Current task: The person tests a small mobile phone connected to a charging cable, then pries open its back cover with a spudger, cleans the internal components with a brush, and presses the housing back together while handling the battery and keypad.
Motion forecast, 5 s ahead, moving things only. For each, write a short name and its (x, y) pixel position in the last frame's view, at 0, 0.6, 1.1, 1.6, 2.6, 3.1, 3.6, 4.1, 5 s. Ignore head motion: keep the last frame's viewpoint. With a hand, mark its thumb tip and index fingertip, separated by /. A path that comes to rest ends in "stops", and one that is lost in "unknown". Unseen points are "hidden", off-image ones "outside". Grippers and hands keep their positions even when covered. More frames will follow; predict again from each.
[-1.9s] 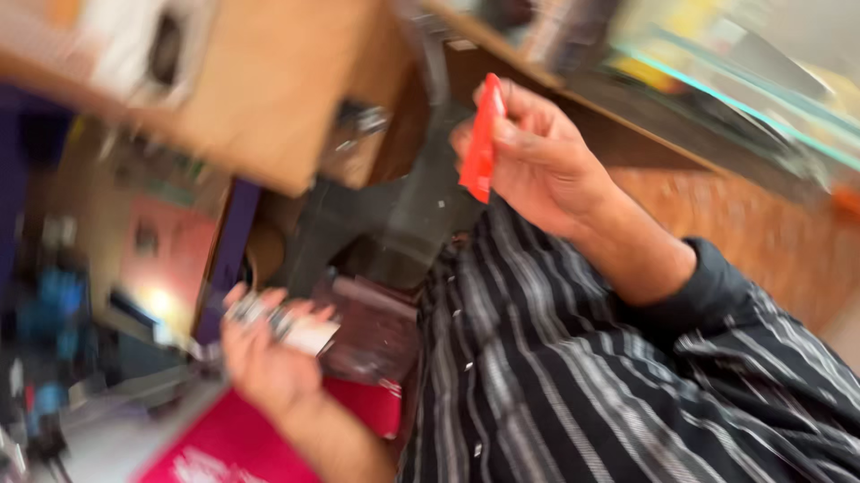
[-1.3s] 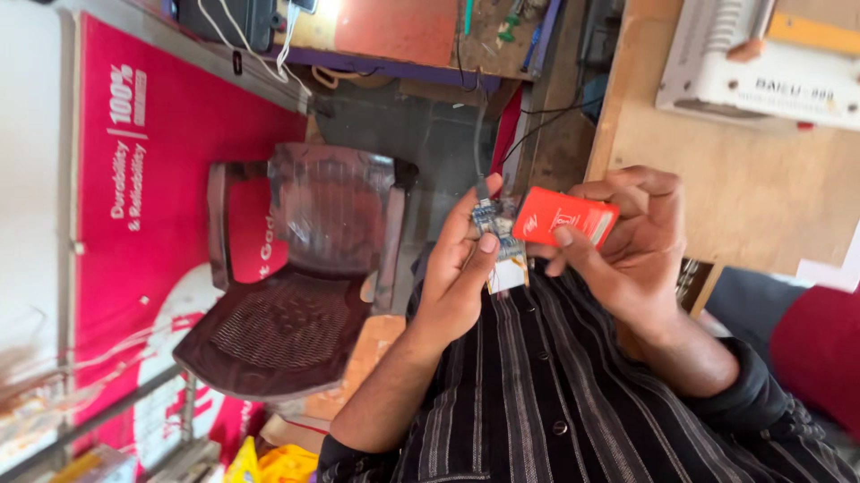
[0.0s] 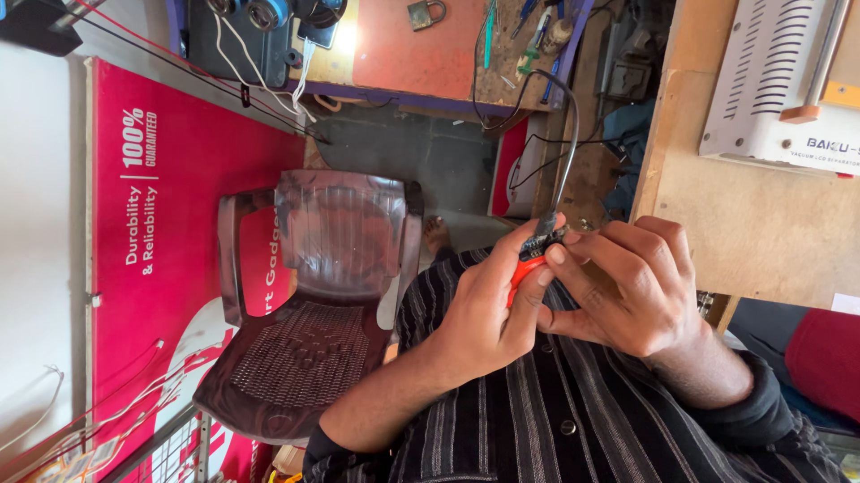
red phone battery: (524, 275) (516, 284) (526, 273) (515, 267) (440, 311) (449, 301) (466, 306) (476, 258) (481, 281)
phone circuit board with screen: (540, 247) (533, 256) (539, 248) (541, 238) (454, 288) (464, 280) (480, 284) (486, 240) (497, 275)
black charging cable: (575, 121) (575, 133) (593, 118) (608, 108) (356, 118) (360, 109) (401, 110) (409, 72) (482, 124)
left hand: (548, 272)/(548, 217) (547, 274)/(550, 228) (549, 272)/(540, 229) (550, 254)/(538, 231) (433, 262)/(424, 269) (442, 254)/(430, 261) (464, 256)/(454, 263) (448, 221)/(462, 216) (487, 236)/(487, 245)
right hand: (527, 296)/(553, 244) (527, 308)/(545, 251) (524, 292)/(551, 244) (530, 286)/(552, 233) (655, 191)/(664, 203) (655, 182)/(665, 204) (654, 184)/(664, 206) (655, 181)/(664, 204) (589, 252)/(584, 202)

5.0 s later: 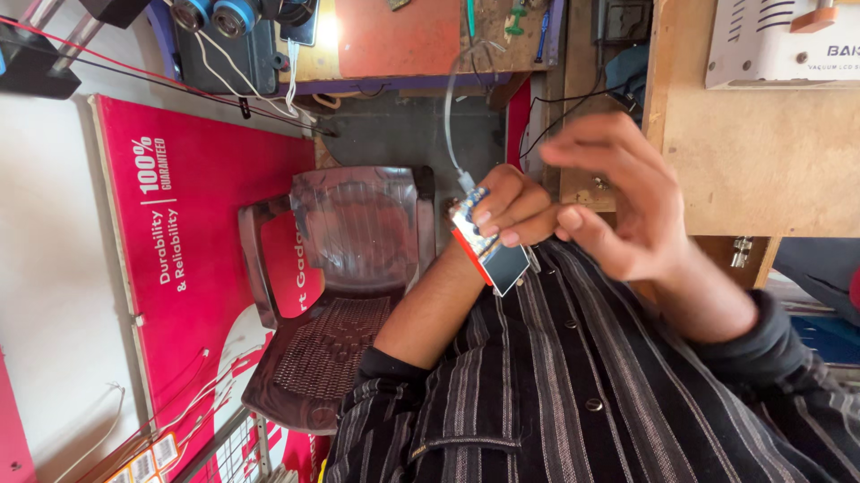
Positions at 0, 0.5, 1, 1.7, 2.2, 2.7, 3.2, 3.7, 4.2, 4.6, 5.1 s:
red phone battery: (472, 256) (485, 252) (475, 244) (479, 236) (492, 234) (504, 232) (505, 236) (502, 229) (503, 232) (501, 235) (500, 242)
phone circuit board with screen: (488, 248) (503, 245) (493, 239) (499, 229) (512, 227) (524, 225) (524, 228) (521, 221) (522, 225) (520, 227) (516, 234)
black charging cable: (449, 94) (502, 94) (487, 84) (489, 64) (502, 56) (522, 49) (523, 49) (525, 47) (525, 54) (523, 60) (518, 68)
left hand: (471, 209)/(474, 218) (478, 206)/(504, 213) (484, 195)/(510, 204) (507, 183)/(525, 197) (526, 176)/(537, 193) (537, 168)/(543, 190) (537, 166)/(541, 190) (538, 159)/(543, 187) (536, 160)/(541, 189) (531, 164)/(537, 195) (528, 174)/(534, 206)
right hand: (573, 211)/(560, 159) (501, 237)/(474, 215) (497, 220)/(476, 200) (490, 218)/(474, 202) (507, 210)/(482, 192) (519, 207)/(498, 195) (516, 213)/(495, 199) (512, 205)/(491, 185) (516, 211)/(495, 197) (516, 214)/(492, 197) (511, 221)/(487, 201)

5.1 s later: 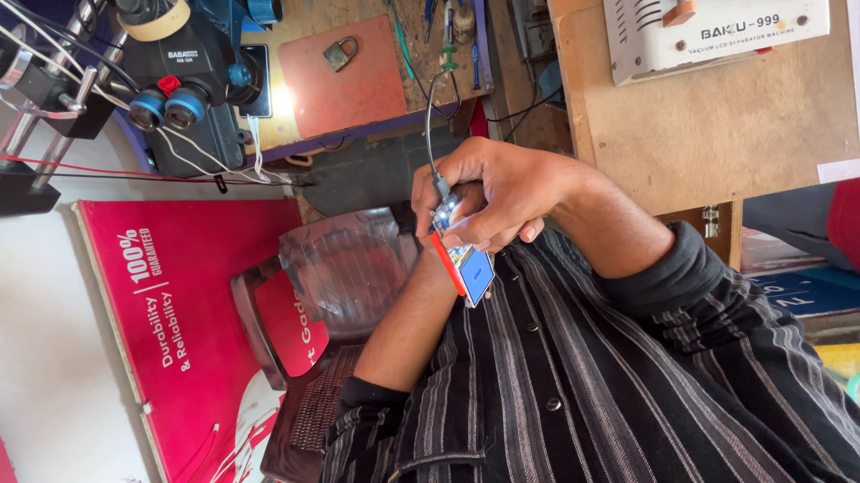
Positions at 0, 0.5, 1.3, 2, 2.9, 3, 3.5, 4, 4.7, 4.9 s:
red phone battery: (449, 263) (453, 267) (454, 269) (456, 273) (454, 254) (457, 250) (481, 204) (481, 198) stops
phone circuit board with screen: (462, 252) (466, 255) (467, 257) (469, 258) (468, 252) (469, 248) (474, 169) (475, 160) stops
black charging cable: (429, 107) (434, 110) (435, 114) (441, 120) (423, 115) (413, 107) (423, 84) (445, 67) stops
left hand: (459, 196)/(477, 222) (473, 197)/(486, 223) (456, 205)/(475, 218) (487, 194)/(501, 210) (437, 221)/(465, 203) (438, 220)/(465, 197) (477, 190)/(465, 164) (485, 182)/(463, 156) (488, 183)/(467, 155) (491, 185)/(472, 160)
right hand: (452, 242)/(428, 228) (456, 242)/(434, 238) (461, 242)/(438, 227) (465, 254)/(443, 239) (454, 232)/(427, 209) (455, 216)/(425, 179) (470, 247)/(484, 174) (495, 224)/(480, 160) stops

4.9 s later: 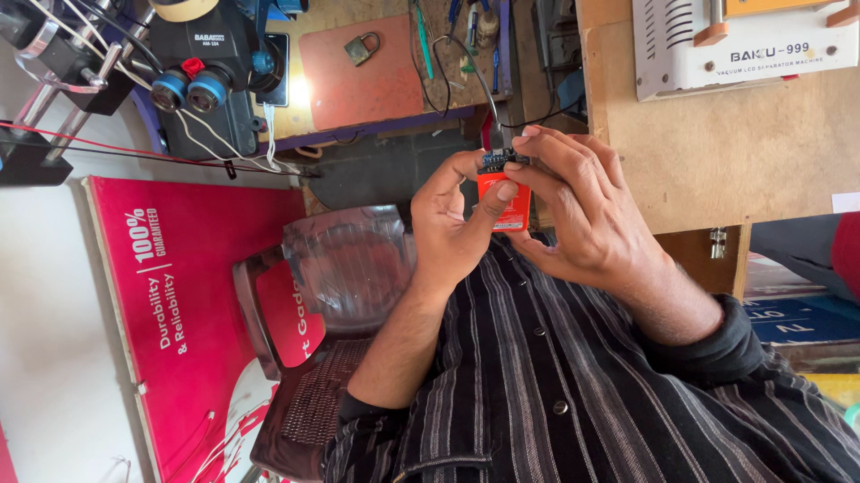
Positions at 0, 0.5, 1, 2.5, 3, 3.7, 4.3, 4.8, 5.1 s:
red phone battery: (504, 203) (502, 203) (501, 202) (437, 218) (444, 216) (532, 200) (557, 180) (559, 187) (560, 190)
phone circuit board with screen: (503, 165) (501, 165) (500, 165) (448, 196) (453, 190) (542, 172) (567, 148) (571, 156) (572, 161)
black charging cable: (474, 70) (463, 71) (469, 69) outside outside outside outside stops
left hand: (512, 191)/(495, 165) (510, 191)/(491, 163) (508, 189)/(490, 168) (432, 141)/(430, 158) (402, 171)/(431, 156) (509, 147)/(519, 142) (531, 119)/(548, 117) (532, 120)/(555, 122) (537, 126)/(552, 123)
right hand: (512, 225)/(513, 165) (516, 228)/(509, 168) (517, 231)/(511, 164) (623, 170)/(621, 158) (570, 163)/(580, 151) (564, 166)/(581, 162) stops

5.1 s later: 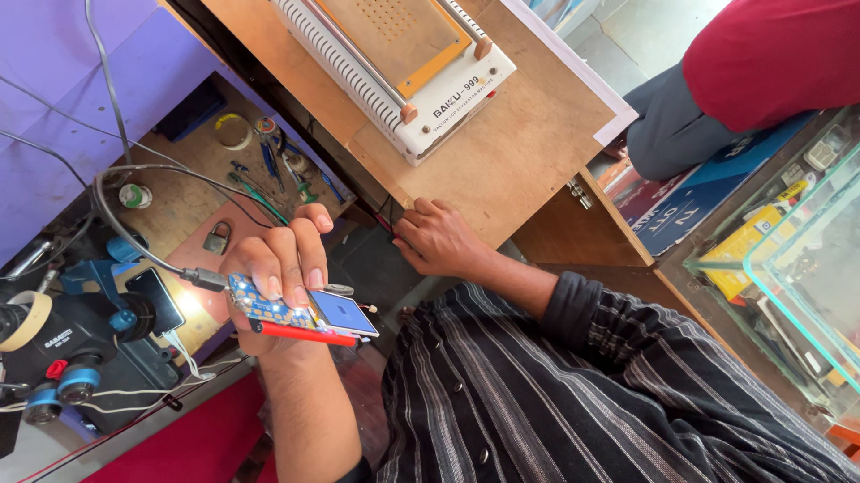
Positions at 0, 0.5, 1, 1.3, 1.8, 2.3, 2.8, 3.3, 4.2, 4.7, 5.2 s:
red phone battery: (308, 335) (293, 345) (278, 369) (327, 364) (333, 357) (323, 369) (316, 373) (286, 368) (334, 275) (344, 272) (432, 273)
phone circuit board with screen: (302, 310) (297, 319) (287, 350) (334, 340) (330, 327) (319, 338) (310, 344) (269, 347) (316, 243) (327, 240) (437, 241)
black charging cable: (101, 201) (137, 202) (165, 239) (283, 250) (271, 258) (258, 272) (246, 281) (260, 306) hidden hidden hidden
left hand: (241, 320)/(274, 293) (242, 332)/(267, 301) (244, 346)/(269, 326) (306, 351)/(330, 316) (326, 347)/(327, 334) (319, 356)/(319, 340) (312, 362)/(308, 347) (279, 360)/(264, 357) unknown
right hand: (398, 244)/(405, 237) (369, 219)/(352, 207) (309, 260)/(266, 249) (311, 308)/(293, 296) (299, 328)/(299, 314) (292, 334)/(293, 325) (277, 348)/(279, 335) (277, 309)/(273, 283) (336, 277)/(333, 266) (344, 274)/(340, 261) (435, 281)/(432, 268)

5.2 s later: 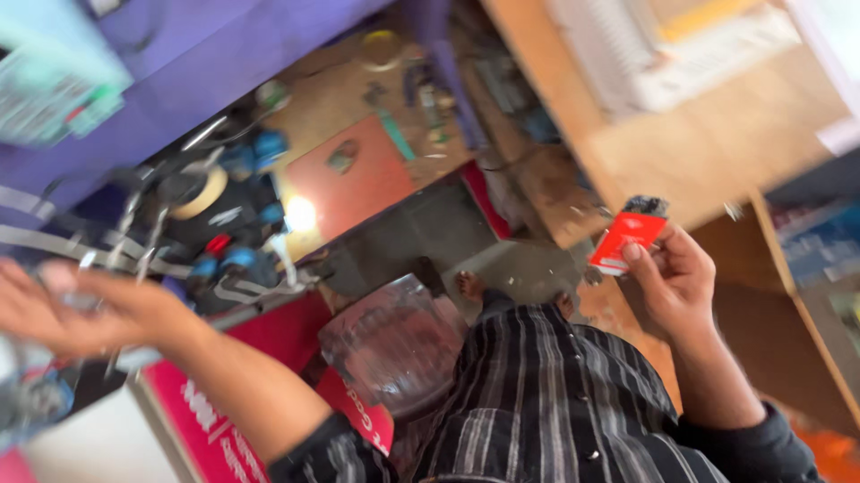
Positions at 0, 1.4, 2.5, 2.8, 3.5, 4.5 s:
red phone battery: (626, 241) outside outside outside outside outside
phone circuit board with screen: (645, 209) outside outside outside outside outside
right hand: (628, 251)/(625, 237) outside outside outside outside outside

